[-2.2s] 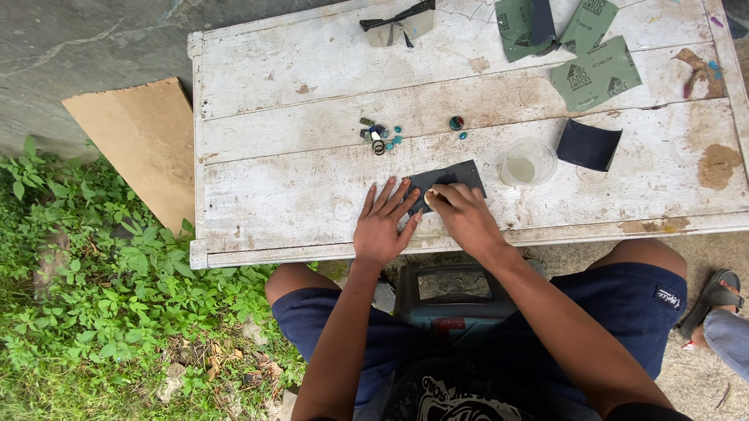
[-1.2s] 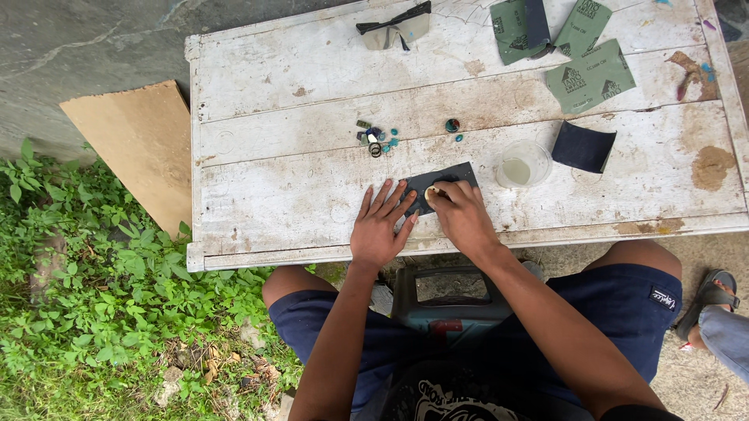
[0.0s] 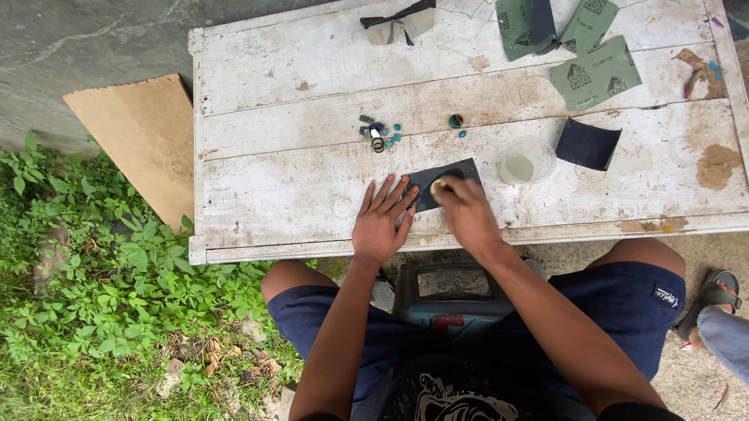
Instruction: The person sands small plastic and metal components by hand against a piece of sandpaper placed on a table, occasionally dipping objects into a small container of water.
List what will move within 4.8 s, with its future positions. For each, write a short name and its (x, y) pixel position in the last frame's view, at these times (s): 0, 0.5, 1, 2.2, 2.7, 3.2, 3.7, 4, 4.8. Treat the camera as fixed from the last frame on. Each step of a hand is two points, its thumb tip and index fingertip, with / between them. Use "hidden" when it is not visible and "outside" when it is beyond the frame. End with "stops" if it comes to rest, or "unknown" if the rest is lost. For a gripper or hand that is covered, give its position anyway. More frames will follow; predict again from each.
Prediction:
small cream-colored round piece: (438, 187) (439, 188) (436, 188) (435, 193) (452, 176) (429, 199) (447, 176) (443, 179) (441, 185)
right hand: (436, 200)/(432, 192) (441, 201)/(435, 194) (439, 202)/(431, 196) (439, 203)/(431, 198) (452, 184)/(448, 177) (433, 206)/(426, 198) (448, 185)/(446, 176) (440, 190)/(435, 183) (443, 197)/(437, 185)

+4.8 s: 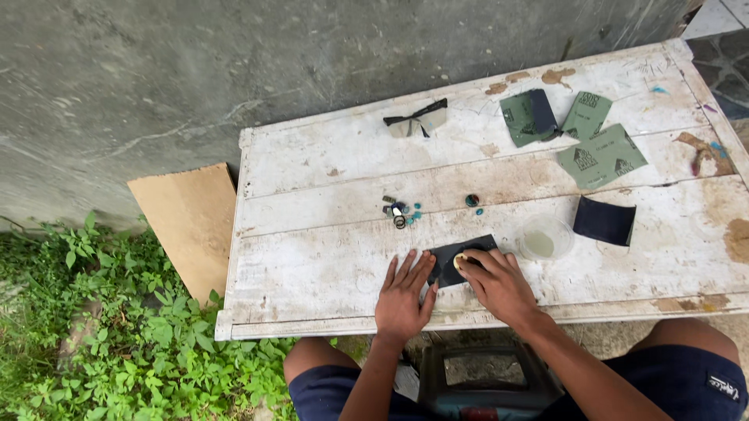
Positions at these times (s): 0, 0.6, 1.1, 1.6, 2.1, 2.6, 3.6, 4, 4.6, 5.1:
small cream-colored round piece: (461, 261) (458, 266) (466, 254) (465, 259) (458, 268) (470, 251) (463, 260) (472, 250) (460, 262) (463, 258)
right hand: (463, 273)/(457, 261) (465, 280)/(454, 271) (471, 267)/(463, 256) (465, 272)/(459, 262) (463, 277)/(452, 266) (471, 259)/(468, 249) (465, 273)/(459, 266) (477, 260)/(471, 251) (462, 274)/(456, 268) (464, 271)/(458, 264)

